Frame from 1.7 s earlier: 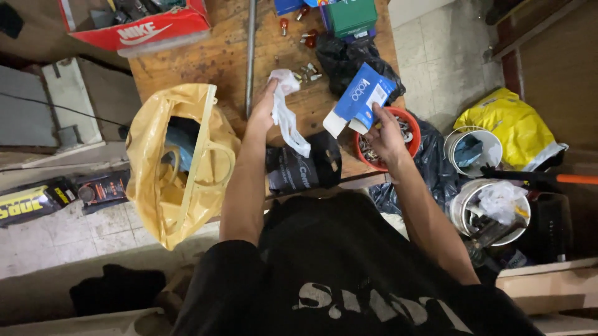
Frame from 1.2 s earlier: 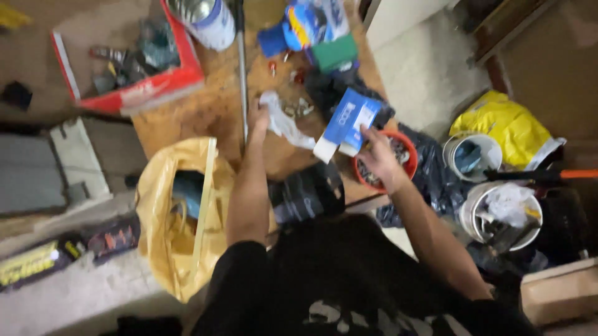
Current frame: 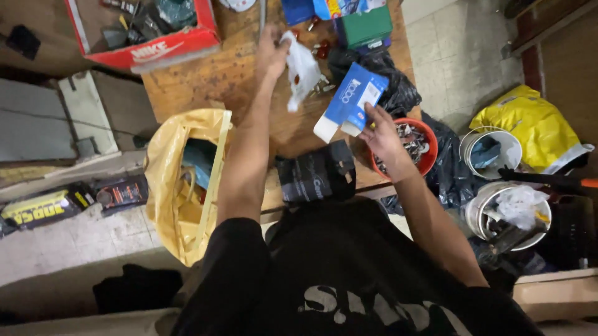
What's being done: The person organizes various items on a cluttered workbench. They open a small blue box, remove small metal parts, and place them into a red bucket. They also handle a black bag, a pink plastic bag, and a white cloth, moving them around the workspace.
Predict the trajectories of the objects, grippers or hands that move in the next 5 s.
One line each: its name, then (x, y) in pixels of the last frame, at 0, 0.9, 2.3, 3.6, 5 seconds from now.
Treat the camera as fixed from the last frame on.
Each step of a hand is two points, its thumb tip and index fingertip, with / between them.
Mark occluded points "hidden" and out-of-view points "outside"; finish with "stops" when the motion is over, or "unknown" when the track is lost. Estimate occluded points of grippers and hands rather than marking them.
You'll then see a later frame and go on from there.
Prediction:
blue cardboard box: (353, 99) (344, 95) (334, 132) (446, 196) (445, 176)
small white plastic bag: (301, 69) (326, 125) (311, 162) (423, 189) (433, 192)
large black trash bag: (444, 173) (444, 173) (444, 173) (444, 173) (432, 153)
left hand: (289, 39)/(281, 33) (308, 104)/(315, 91) (325, 122)/(313, 109) (435, 199)/(427, 181) (417, 158)/(412, 152)
right hand: (367, 105)/(361, 106) (343, 106)/(343, 101) (474, 183)/(444, 160) (419, 199)/(418, 191) (438, 194)/(442, 183)

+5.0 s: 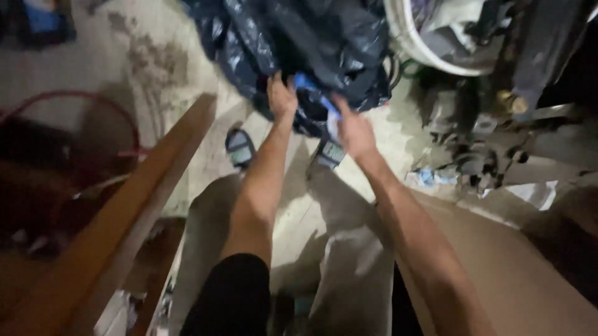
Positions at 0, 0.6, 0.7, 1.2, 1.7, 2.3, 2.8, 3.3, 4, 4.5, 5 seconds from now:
blue cardboard box: (316, 96) (313, 90) (340, 66) (337, 79) (331, 99) (327, 75) (300, 76) (300, 76) hidden hidden hidden
large black trash bag: (299, 51) (312, 69) (321, 83) (331, 50) (311, 55) (293, 67) (300, 65) (297, 67) (334, 119) stops
black printed pouch: (70, 313) (70, 313) (70, 313) (70, 313) (70, 313) (70, 313) (70, 313) (70, 313) (70, 313) (118, 300) (103, 284)
left hand: (290, 77)/(280, 73) (323, 178)/(330, 151) (315, 182)/(313, 155) (312, 175)/(316, 136) (313, 213)/(298, 163) (296, 217)/(277, 169) (276, 209)/(245, 167) (320, 157)/(319, 127) (237, 334)/(234, 300) outside (64, 335)/(84, 313)
right hand: (341, 122)/(334, 97) (330, 91)/(330, 89) (351, 83)/(354, 72) (368, 123)/(364, 122) (316, 79)/(314, 36) (308, 77)/(317, 52) (295, 99)/(321, 57) (329, 139)/(324, 117) outside/(243, 310) (154, 271)/(161, 246) (143, 253)/(135, 249)

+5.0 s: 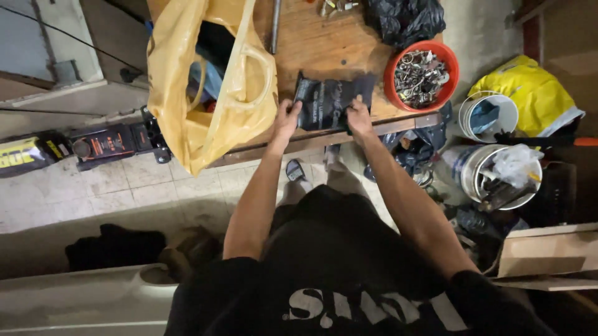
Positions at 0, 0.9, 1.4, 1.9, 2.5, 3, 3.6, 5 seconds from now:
black printed pouch: (333, 101) (321, 65) (326, 72) (314, 77) (320, 76) (306, 68) (310, 75) (308, 65)
white cloth with printed label: hidden (337, 60) (335, 71) (337, 63) (340, 53) (344, 58) (359, 42) (366, 44)
pink plastic bag: hidden hidden (321, 69) (313, 82) (317, 79) stops
left hand: (299, 100)/(295, 102) (288, 103)/(285, 95) (318, 82)/(313, 71) (303, 89)/(304, 59) (317, 75)/(308, 68) (333, 51)/(325, 38) (329, 63)/(323, 56) (347, 79)/(347, 70)
right hand: (350, 109)/(344, 104) (335, 89)/(338, 74) (342, 101)/(327, 92) (322, 84)/(333, 75) (357, 60)/(356, 63) (359, 107)/(354, 97) (368, 50)/(370, 53) (375, 46)/(373, 45)

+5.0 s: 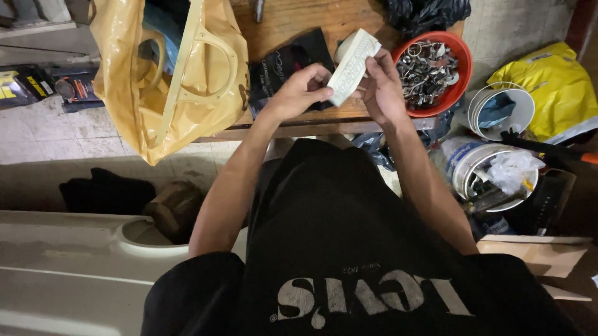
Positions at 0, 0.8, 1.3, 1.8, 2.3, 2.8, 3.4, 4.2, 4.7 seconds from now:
black printed pouch: (288, 71) (292, 77) (287, 77) (290, 78) (292, 87) (285, 89) stops
black plug with short cable: hidden hidden hidden hidden (334, 85) (361, 80) (375, 84) (386, 74) (371, 71)
pink plastic bag: (303, 78) (303, 78) (293, 83) (287, 81) (301, 88) (308, 95) stops
left hand: (331, 93)/(333, 81) (308, 102)/(302, 92) (298, 104)/(291, 100) (287, 98)/(281, 79) (291, 94)/(289, 83) (321, 75)/(329, 58) (327, 68)/(328, 49) (340, 70)/(336, 53) (347, 67)/(340, 55)
right hand: (368, 60)/(366, 58) (375, 54)/(388, 24) (301, 94)/(305, 77) (294, 94)/(292, 77) (330, 91)/(329, 77) (370, 89)/(362, 76) (373, 97)/(382, 76) (395, 82)/(393, 59) (378, 74)/(379, 59)

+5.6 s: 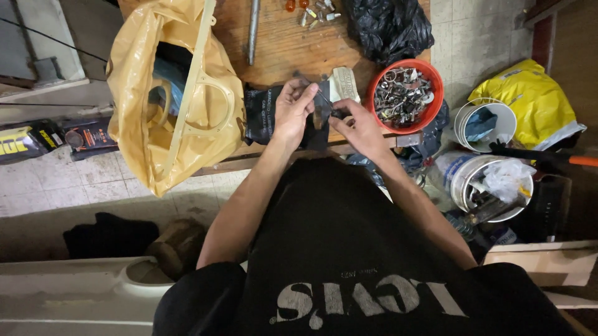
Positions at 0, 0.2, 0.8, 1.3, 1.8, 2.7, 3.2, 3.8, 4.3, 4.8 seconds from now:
black printed pouch: (277, 114) (277, 114) (284, 117) (272, 102) (206, 17) (294, 74) (306, 97) (295, 87) (281, 112) (280, 106)
black plug with short cable: (336, 112) (332, 112) (325, 93) (287, 56) hidden hidden hidden hidden hidden hidden
pink plastic bag: (301, 122) (301, 122) (301, 122) hidden hidden hidden hidden hidden (294, 89) (292, 102)
left hand: (316, 85)/(308, 83) (319, 93)/(312, 92) (296, 143)/(292, 124) (280, 121)/(276, 103) (240, 71)/(254, 65) (287, 90)/(283, 76) (280, 95)/(273, 96) (282, 100)/(280, 92) (264, 145)/(258, 147) (299, 121)/(293, 110)
right hand: (328, 119)/(333, 107) (329, 116)/(333, 112) (319, 99)/(320, 92) (287, 62)/(291, 57) outside (308, 99)/(303, 101) (310, 108)/(308, 100) (312, 110)/(314, 105) (306, 118)/(306, 112) (315, 102)/(310, 92)

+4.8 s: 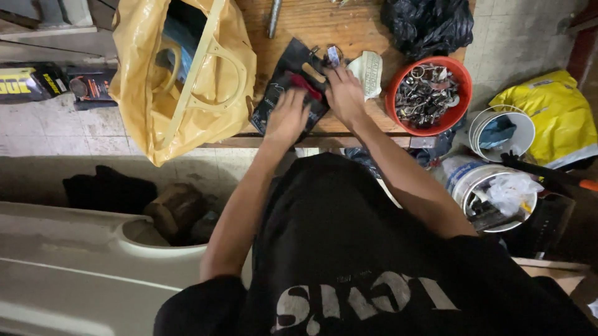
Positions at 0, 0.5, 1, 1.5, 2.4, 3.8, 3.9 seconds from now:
pink plastic bag: (305, 86) (308, 90) (304, 88) (305, 89) (280, 46) (353, 82) (349, 85)
left hand: (309, 108)/(304, 94) (303, 95)/(297, 83) (291, 98)/(296, 70) (291, 89)/(299, 65) (264, 64)/(269, 47) (294, 100)/(294, 72) (296, 99)/(297, 81)
right hand: (329, 89)/(326, 77) (330, 87)/(331, 85) (338, 68)/(328, 48) (333, 62)/(332, 51) unknown

